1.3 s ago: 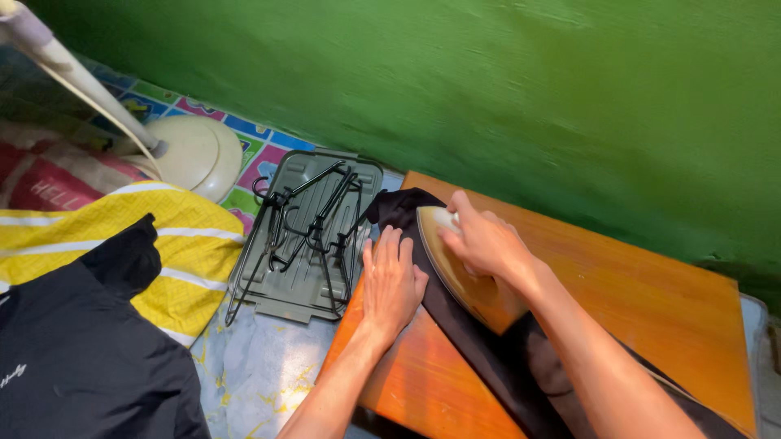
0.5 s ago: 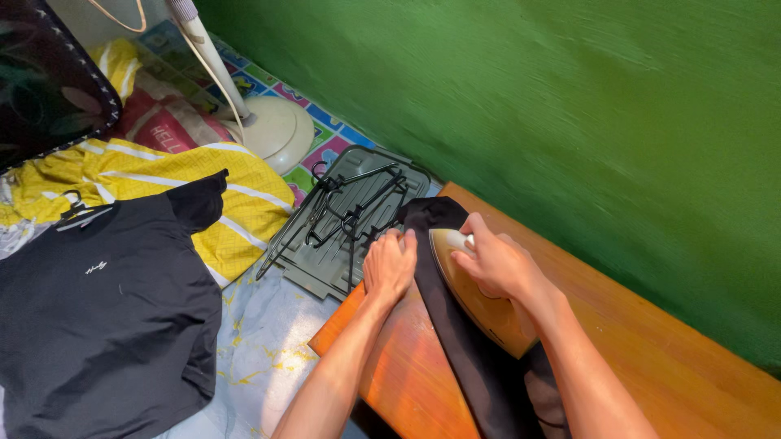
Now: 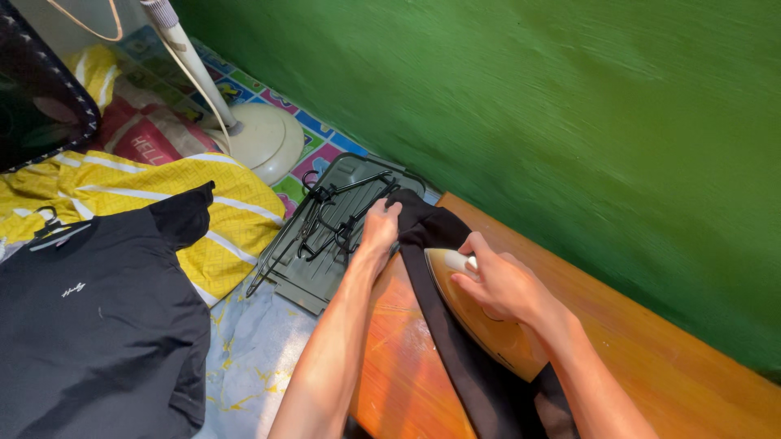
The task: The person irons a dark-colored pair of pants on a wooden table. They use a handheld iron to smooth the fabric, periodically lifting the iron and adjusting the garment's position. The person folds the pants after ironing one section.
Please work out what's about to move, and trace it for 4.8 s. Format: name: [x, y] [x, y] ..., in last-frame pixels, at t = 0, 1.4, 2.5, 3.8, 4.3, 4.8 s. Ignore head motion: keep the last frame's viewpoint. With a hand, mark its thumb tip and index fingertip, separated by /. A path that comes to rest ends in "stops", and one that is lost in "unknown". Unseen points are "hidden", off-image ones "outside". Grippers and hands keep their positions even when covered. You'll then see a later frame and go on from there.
tan and white clothes iron: [486, 311] [482, 304] [484, 309] [486, 291] [482, 284] [480, 258]
dark pants: [503, 384] [497, 376] [510, 391] [506, 384] [504, 369] [501, 354]
left hand: [398, 203]/[399, 206] [397, 220]/[393, 213] [415, 219]/[409, 214] [433, 249]/[434, 207] [432, 256]/[433, 204] [439, 249]/[435, 206]
right hand: [455, 274]/[468, 253] [453, 269]/[469, 247] [458, 271]/[474, 250] [466, 243]/[487, 227] [460, 246]/[478, 228] [462, 215]/[481, 203]

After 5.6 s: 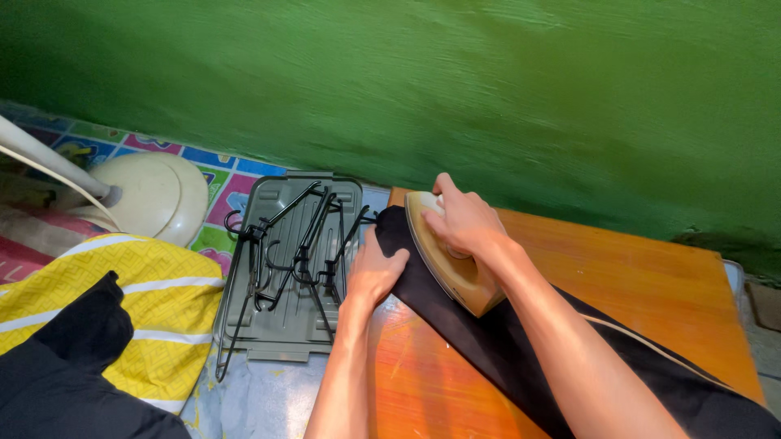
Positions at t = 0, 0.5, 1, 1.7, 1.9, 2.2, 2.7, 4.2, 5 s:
tan and white clothes iron: [456, 252] [474, 302] [456, 271] [457, 263] [453, 264] [470, 299] [454, 272] [464, 319] [470, 305]
dark pants: [519, 348] [549, 391] [525, 371] [501, 359] [504, 358] [526, 387] [512, 373] [548, 413] [548, 413]
left hand: [401, 252]/[370, 225] [389, 246]/[370, 219] [393, 242]/[371, 218] [392, 231]/[371, 224] [391, 231]/[371, 226] [389, 230]/[376, 225] [387, 231]/[373, 222] [378, 278]/[348, 251] [396, 289]/[363, 258]
right hand: [425, 211]/[439, 190] [440, 270]/[449, 247] [424, 229]/[442, 209] [422, 223]/[440, 202] [422, 224]/[437, 205] [435, 269]/[446, 244] [420, 232]/[437, 211] [423, 291]/[431, 263] [431, 283]/[433, 256]

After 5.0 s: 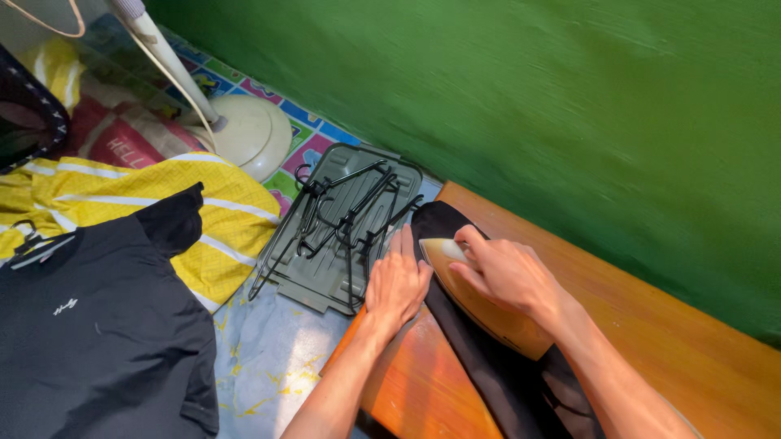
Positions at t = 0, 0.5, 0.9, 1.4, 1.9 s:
tan and white clothes iron: [486, 296] [472, 256] [491, 281] [495, 267] [530, 347]
left hand: [423, 264]/[403, 228] [425, 266]/[401, 229] [426, 266]/[400, 231] [426, 263]/[399, 230] [399, 246]/[388, 226]
right hand: [456, 265]/[465, 242] [443, 212]/[459, 195] [460, 242]/[474, 221] [469, 223]/[487, 206] [491, 321]/[499, 293]

